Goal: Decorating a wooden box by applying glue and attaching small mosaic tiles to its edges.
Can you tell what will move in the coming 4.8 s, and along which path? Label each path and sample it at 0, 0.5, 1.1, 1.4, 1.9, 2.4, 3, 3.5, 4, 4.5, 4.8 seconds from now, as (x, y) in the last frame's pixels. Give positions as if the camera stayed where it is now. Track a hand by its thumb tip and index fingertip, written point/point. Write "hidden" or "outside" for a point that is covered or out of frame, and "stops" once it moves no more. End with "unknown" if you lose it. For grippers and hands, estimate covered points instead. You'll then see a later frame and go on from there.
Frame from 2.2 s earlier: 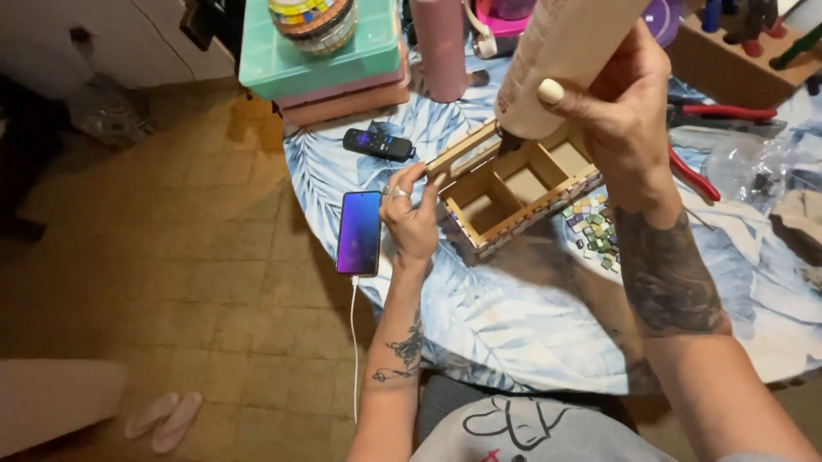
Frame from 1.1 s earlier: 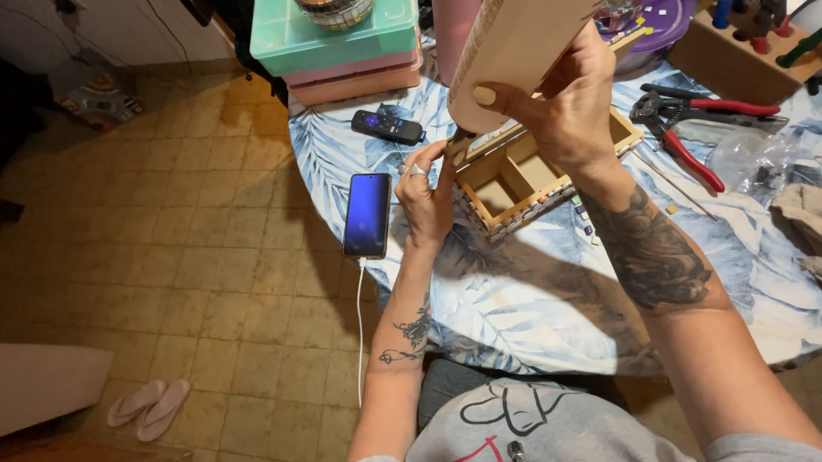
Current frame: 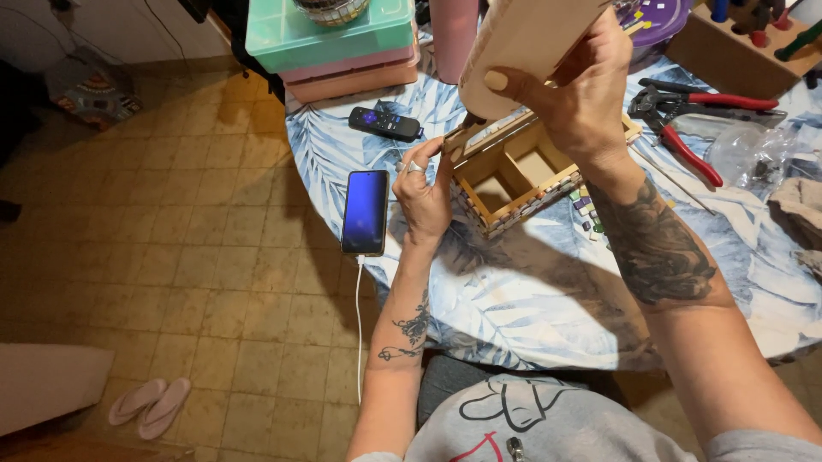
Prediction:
white glue bottle: (527, 38) (544, 37) (553, 34) (559, 32) (572, 28) (583, 24) (595, 21) (607, 23) (743, 93) (737, 171) (732, 161)
wooden box with hinged lid: (529, 164) (530, 166) (532, 165) (531, 165) (532, 164) (532, 161) (533, 159) (536, 159) (542, 153) (537, 159) (536, 160)
right hand: (489, 77)/(543, 2) (505, 68)/(561, 1) (515, 63)/outside (520, 59)/outside (534, 53)/outside (542, 41)/outside (564, 34)/(620, 5) (578, 30)/outside (776, 104)/(804, 106) (744, 179)/(781, 147) (657, 263)/(662, 253)

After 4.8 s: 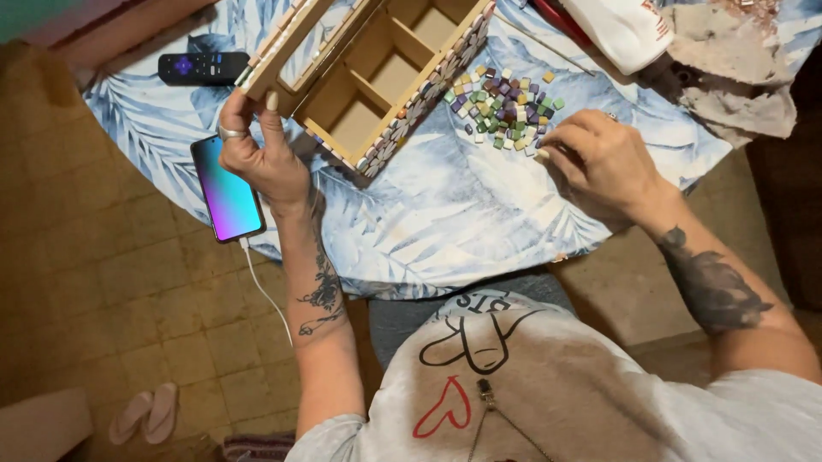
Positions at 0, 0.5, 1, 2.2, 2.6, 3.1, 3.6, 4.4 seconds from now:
wooden box with hinged lid: (379, 71) (356, 63) (317, 78) (307, 84) (309, 83) (319, 72) (325, 69) (329, 73)
purple mosaic tile: hidden (470, 96) (267, 82) (240, 84) stops
left hand: (266, 100)/(243, 87) (257, 101)/(241, 85) (241, 101)/(228, 84) (243, 102)/(228, 84) (246, 102)/(230, 85) (249, 101)/(233, 82) (252, 115)/(231, 83) (256, 119)/(235, 87)
right hand: (546, 150)/(549, 137) (470, 104)/(467, 93) (253, 95)/(232, 64) (224, 90)/(204, 66) (230, 94)/(204, 67) outside (259, 164)/(189, 79) (247, 148)/(194, 87)

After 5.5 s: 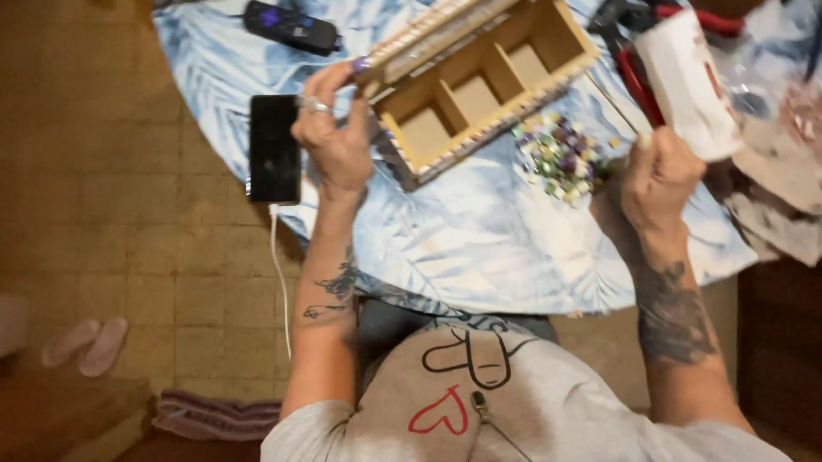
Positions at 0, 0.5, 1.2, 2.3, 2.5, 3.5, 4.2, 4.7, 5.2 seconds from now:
wooden box with hinged lid: (473, 87) (476, 91) (473, 94) (426, 75) (430, 77) (434, 77) (436, 78) (432, 75) (430, 76)
light green mosaic tile: hidden hidden (546, 191) (371, 56) stops
left hand: (357, 90)/(352, 68) (366, 83)/(353, 62) (366, 83)/(351, 64) (344, 79)/(337, 59) stops
right hand: (646, 139)/(648, 170) (632, 142)/(630, 131) (545, 204)/(560, 186) (345, 55)/(353, 35) (344, 59)/(351, 40) (341, 58)/(329, 36) (344, 58)/(330, 33) (368, 43)/(354, 29) (362, 40)/(350, 36)

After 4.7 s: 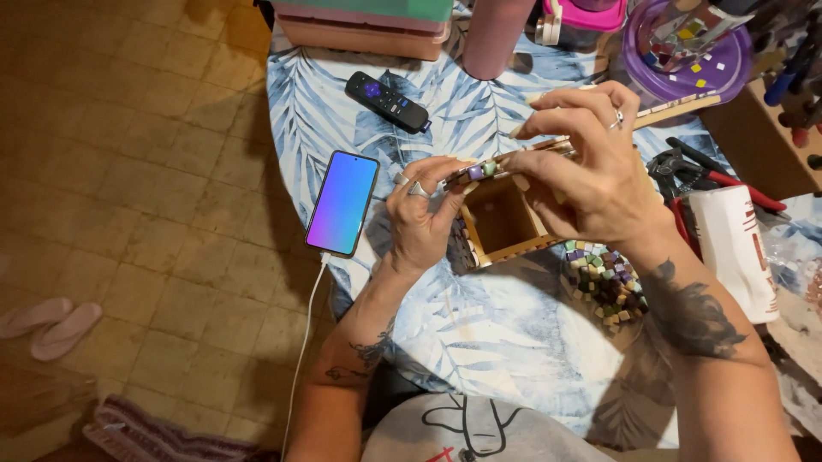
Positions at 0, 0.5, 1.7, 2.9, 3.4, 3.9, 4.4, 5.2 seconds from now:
wooden box with hinged lid: (547, 203) (545, 203) (576, 208) (566, 203) (544, 201) stops
purple mosaic tile: hidden hidden hidden (611, 267) (533, 175) (502, 163) stops
right hand: (517, 174)/(508, 159) (509, 167)/(501, 163) (693, 298)/(680, 313) (615, 274)/(625, 267) (531, 178)/(533, 156) (499, 172)/(500, 154) (493, 173)/(491, 150) (492, 174)/(496, 156)

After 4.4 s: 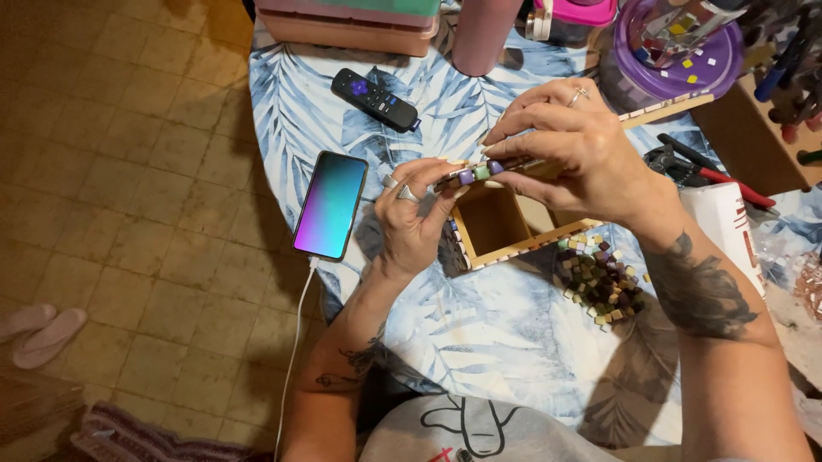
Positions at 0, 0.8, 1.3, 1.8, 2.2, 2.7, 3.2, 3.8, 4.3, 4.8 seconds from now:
wooden box with hinged lid: (539, 205) (540, 205) (538, 203) (537, 204) (539, 204) (565, 204) (566, 205) (564, 203) (562, 200) (548, 208)
right hand: (490, 180)/(488, 157) (489, 181)/(493, 162) (528, 164)/(512, 156) (516, 168)/(506, 166) (514, 169)/(509, 163) (641, 247)/(651, 250) (599, 259)/(594, 257) (581, 257)/(584, 253) (580, 264)/(588, 253) (524, 168)/(539, 151)

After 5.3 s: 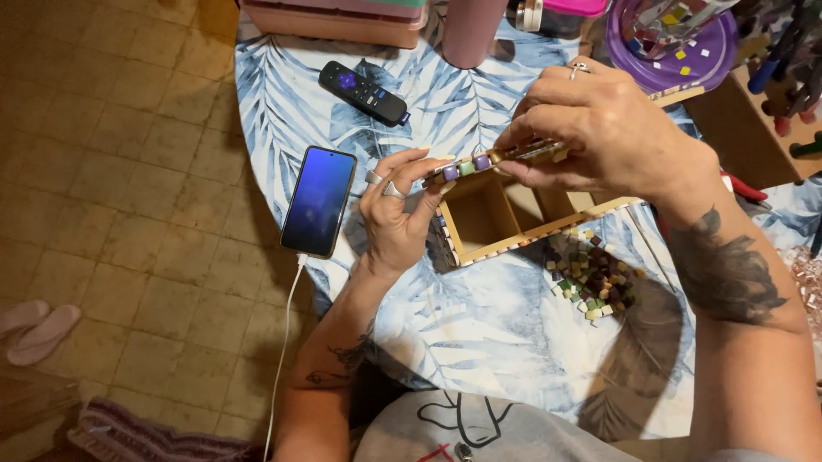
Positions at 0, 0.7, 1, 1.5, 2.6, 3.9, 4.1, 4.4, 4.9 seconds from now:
right hand: (496, 169)/(510, 146) (493, 171)/(493, 145) (492, 170)/(492, 146) (491, 168)/(495, 146) (525, 172)/(510, 153) (493, 175)/(496, 134) (490, 165)/(490, 145) stops

